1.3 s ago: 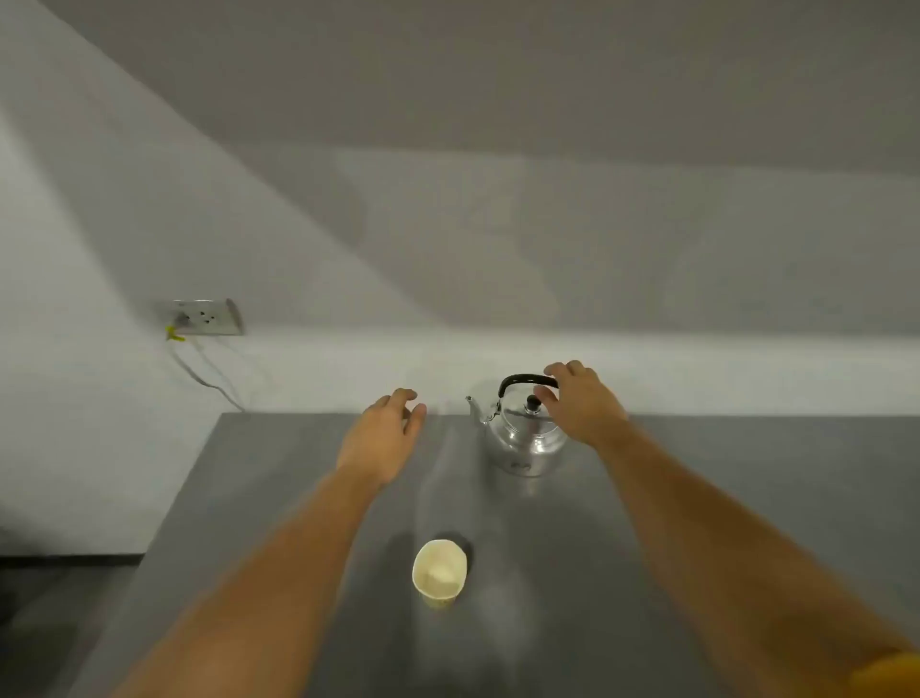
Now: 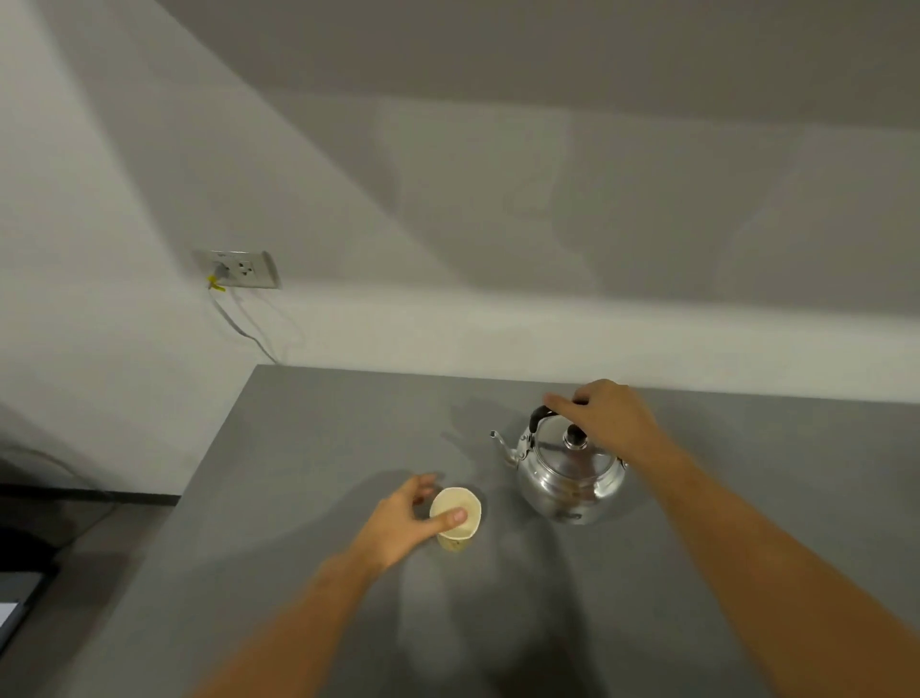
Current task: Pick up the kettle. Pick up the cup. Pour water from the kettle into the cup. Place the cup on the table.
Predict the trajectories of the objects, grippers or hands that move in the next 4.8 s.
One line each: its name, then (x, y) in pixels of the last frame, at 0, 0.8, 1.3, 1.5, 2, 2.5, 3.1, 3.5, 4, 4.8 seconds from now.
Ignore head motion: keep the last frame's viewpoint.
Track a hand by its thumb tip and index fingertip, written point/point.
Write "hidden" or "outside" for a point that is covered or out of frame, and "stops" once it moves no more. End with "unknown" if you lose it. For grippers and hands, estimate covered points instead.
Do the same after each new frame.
silver metal kettle with black handle: (569, 471) (554, 517) (563, 486) (564, 483) (566, 478) (567, 474) (569, 469) (567, 467) (563, 475) (558, 512)
left hand: (466, 517)/(446, 481) (477, 543)/(454, 502) (476, 544)/(456, 503) (476, 543)/(455, 503) (476, 545)/(455, 505) (478, 547)/(458, 504) (475, 547)/(455, 505) (475, 548)/(455, 504) (475, 548)/(455, 506) (481, 531)/(451, 486)
right hand: (547, 395)/(584, 427) (498, 458)/(539, 477) (477, 463)/(513, 473) (476, 462)/(514, 473) (474, 461)/(513, 473) (474, 458)/(515, 469) (475, 459)/(510, 467) (471, 461)/(507, 468) (476, 461)/(517, 473) (518, 442)/(563, 467)

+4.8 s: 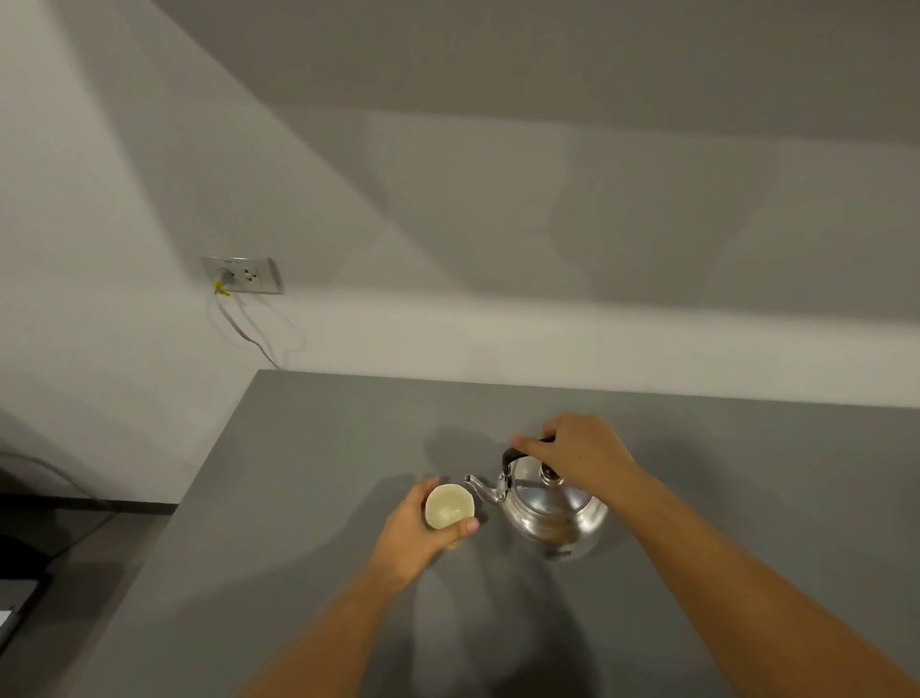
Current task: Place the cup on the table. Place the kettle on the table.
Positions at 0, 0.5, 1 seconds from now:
silver metal kettle with black handle: (553, 507) (559, 434) (547, 389)
left hand: (478, 526)/(449, 484) (430, 421)/(426, 423) (441, 360)/(437, 365)
right hand: (514, 438)/(558, 463) (544, 363)/(587, 383) (532, 333)/(558, 355)

